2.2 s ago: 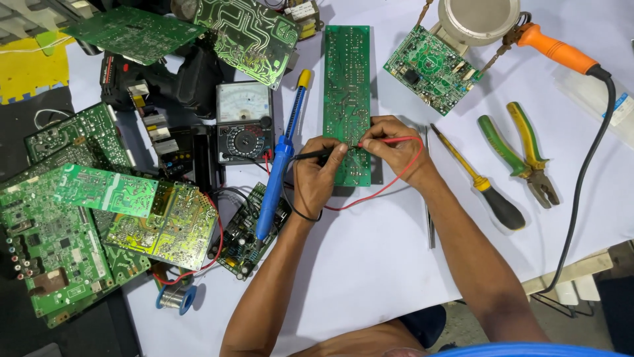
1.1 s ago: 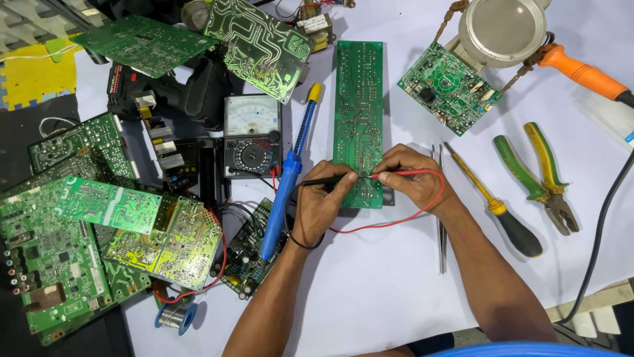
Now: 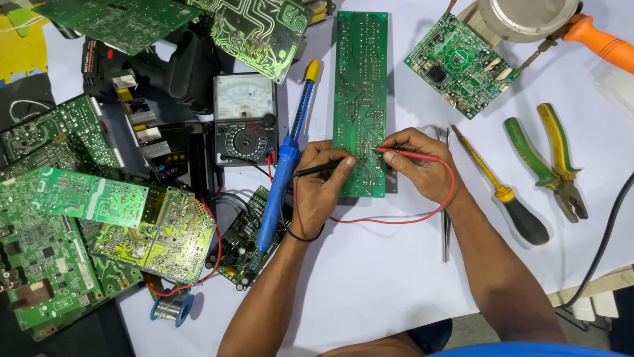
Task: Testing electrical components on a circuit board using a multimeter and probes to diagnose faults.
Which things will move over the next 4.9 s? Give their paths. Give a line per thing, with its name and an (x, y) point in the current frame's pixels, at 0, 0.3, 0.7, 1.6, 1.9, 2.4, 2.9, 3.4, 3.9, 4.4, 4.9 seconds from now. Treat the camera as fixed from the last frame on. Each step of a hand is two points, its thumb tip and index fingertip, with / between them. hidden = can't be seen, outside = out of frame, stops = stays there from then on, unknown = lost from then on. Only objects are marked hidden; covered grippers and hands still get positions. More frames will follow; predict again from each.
black multimeter probe: (319, 168) (319, 169) (321, 169) (323, 170) (324, 170) (325, 172) (326, 171) (332, 170) stops
left hand: (353, 160)/(352, 158) (352, 159)/(352, 155) (352, 162)/(351, 158) (354, 161)/(354, 157) (357, 161)/(356, 158) (357, 163)/(357, 159) (357, 161)/(356, 155) (364, 164)/(362, 157) stops

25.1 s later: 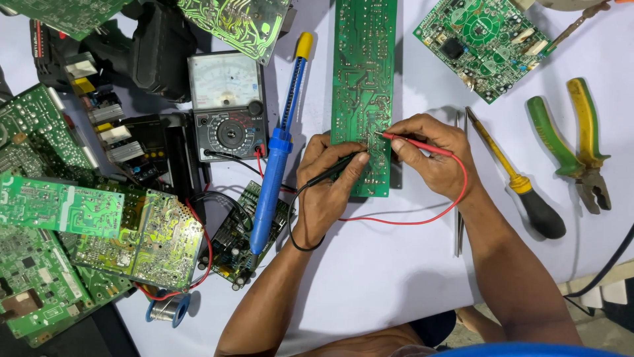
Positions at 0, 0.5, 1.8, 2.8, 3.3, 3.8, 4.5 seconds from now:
black multimeter probe: (330, 172) (330, 171) (328, 173) (328, 172) (329, 173) (329, 173) (313, 169)
left hand: (365, 155)/(363, 145) (365, 156)/(363, 145) (365, 157)/(363, 146) (365, 157)/(363, 146) (365, 157)/(363, 147) (367, 161)/(365, 151) (348, 150)/(350, 145)

